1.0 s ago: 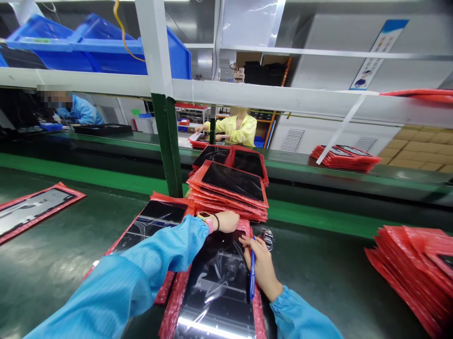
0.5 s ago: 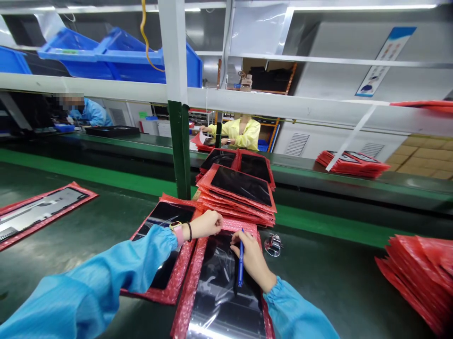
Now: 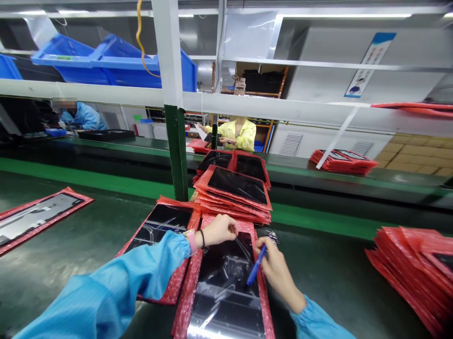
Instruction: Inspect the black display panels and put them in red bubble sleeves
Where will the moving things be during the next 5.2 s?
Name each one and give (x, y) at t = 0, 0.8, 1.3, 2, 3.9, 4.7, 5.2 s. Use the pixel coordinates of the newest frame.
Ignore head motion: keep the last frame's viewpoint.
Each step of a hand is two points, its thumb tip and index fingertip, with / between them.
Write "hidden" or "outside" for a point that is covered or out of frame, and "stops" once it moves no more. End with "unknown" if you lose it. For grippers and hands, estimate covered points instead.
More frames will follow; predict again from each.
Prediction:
blue pen: (256, 266) (291, 289) (335, 315) (348, 325) (285, 268) (283, 269) (297, 293)
black display panel with red bubble sleeve: (226, 285) (226, 285) (226, 285) (226, 285) (181, 275) (120, 269) (151, 243)
left hand: (243, 239)/(241, 235) (294, 269)/(292, 267) (305, 273)/(303, 271) (308, 293)/(306, 287) (180, 246)/(186, 241) (120, 241)/(120, 238) (149, 225)/(150, 220)
right hand: (257, 248)/(255, 251) (291, 271)/(290, 271) (311, 282)/(316, 285) (322, 292)/(327, 297) (278, 250)/(276, 244) (278, 252)/(277, 247) (276, 262)/(266, 265)

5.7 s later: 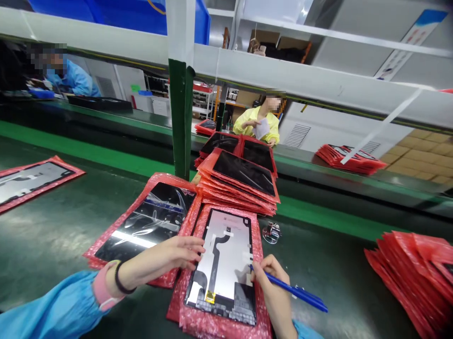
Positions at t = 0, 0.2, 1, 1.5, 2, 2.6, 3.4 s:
blue pen: (290, 288) (279, 287) (280, 275) (380, 289) (348, 264) (314, 238) (309, 249)
black display panel with silver back: (224, 264) (225, 265) (229, 263) (242, 229) (239, 203) (225, 195) (227, 199)
left hand: (199, 257)/(206, 244) (198, 250)/(202, 238) (228, 245)/(226, 238) (234, 215)/(233, 192) (221, 177)/(219, 157) (209, 169)/(208, 153) (213, 180)/(211, 160)
right hand: (254, 261)/(260, 275) (241, 268)/(255, 289) (250, 260)/(259, 278) (326, 235)/(307, 239) (284, 225)/(285, 210) (256, 213)/(257, 206) (259, 213)/(252, 221)

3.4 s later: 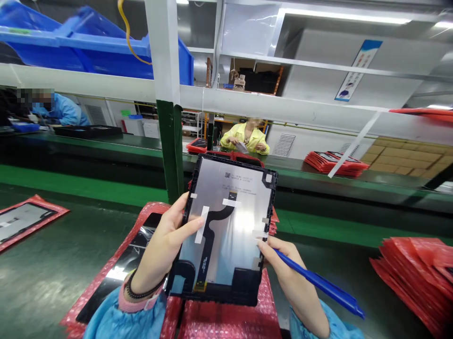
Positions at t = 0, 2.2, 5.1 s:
blue pen: (315, 280) (325, 275) (340, 279)
black display panel with silver back: (224, 230) (257, 246) (266, 240)
left hand: (207, 215)/(204, 191) (266, 326)/(274, 314) (203, 207)/(203, 209)
right hand: (258, 241)/(253, 251) (309, 261)/(271, 232) (311, 242)/(284, 234)

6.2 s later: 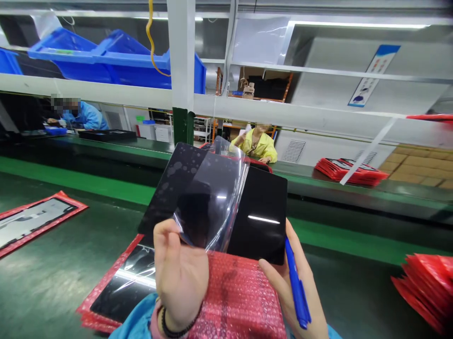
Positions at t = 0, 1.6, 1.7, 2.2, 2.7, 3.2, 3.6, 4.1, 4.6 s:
blue pen: (296, 282) (354, 316) (347, 311) (335, 311) (309, 307) (299, 294) (321, 288) (394, 285) (330, 258)
black display panel with silver back: (218, 204) (224, 243) (226, 244) (236, 261) (241, 261) (239, 264) (243, 260) (273, 272) (275, 273)
left hand: (172, 230)/(177, 228) (169, 202)/(169, 209) (171, 202)/(172, 210) (191, 214)/(201, 225) (197, 220)/(207, 233) (198, 237)/(210, 248) (206, 244)/(219, 258) (226, 261)/(209, 225) (259, 303)/(217, 229)
right hand: (263, 252)/(282, 216) (287, 270)/(269, 271) (284, 270)/(267, 276) (280, 270)/(267, 253) (258, 284)/(264, 236) (264, 277)/(305, 274) (267, 284)/(277, 282) (326, 271)/(348, 287) (304, 243)/(320, 233)

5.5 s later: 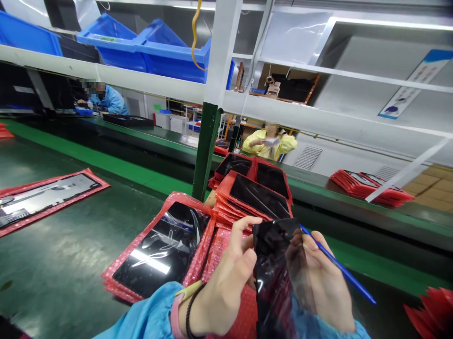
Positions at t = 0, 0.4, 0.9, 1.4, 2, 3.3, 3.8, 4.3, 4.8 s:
blue pen: (347, 272) (345, 271) hidden hidden (318, 269) (314, 307) (301, 298) (307, 330) outside
black display panel with silver back: (280, 281) (277, 283) (277, 287) (280, 286) (273, 296) (207, 304) (150, 251) (168, 248) (166, 246)
red bubble sleeve: (237, 301) (237, 301) (237, 301) (237, 301) (237, 301) (207, 307) (150, 254) (167, 251) (166, 249)
left hand: (254, 246)/(260, 221) (254, 235)/(254, 215) (257, 235)/(252, 210) (253, 233)/(246, 204) (241, 219)/(247, 213) (204, 259)/(206, 236) (159, 217)/(161, 212) (173, 217)/(170, 201) (209, 296)/(215, 269)

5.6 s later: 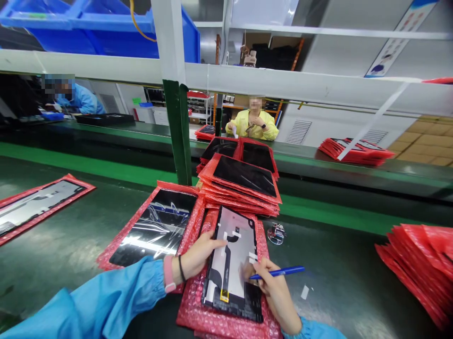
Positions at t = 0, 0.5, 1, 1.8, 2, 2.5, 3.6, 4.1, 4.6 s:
blue pen: (279, 272) (331, 284) (347, 287) (324, 253) (326, 247) (322, 227) (317, 253) (326, 262) (281, 249)
black display panel with silver back: (233, 263) (242, 256) hidden (226, 185) (218, 192) (234, 182) (247, 179) (239, 189) (191, 163)
left hand: (230, 246)/(227, 239) (231, 228)/(230, 211) (218, 192)/(217, 177) (215, 190)/(214, 172) (216, 188)/(214, 169) (218, 211)/(242, 196) (229, 218)/(234, 225) (205, 180)/(206, 186) (173, 188)/(176, 186)
right hand: (254, 260)/(263, 277) (293, 242)/(284, 243) (281, 239)/(270, 229) (270, 209)/(278, 227) (277, 215)/(271, 216) (313, 203)/(279, 187) (291, 229)/(285, 195) (302, 238)/(289, 205) (247, 226)/(275, 190)

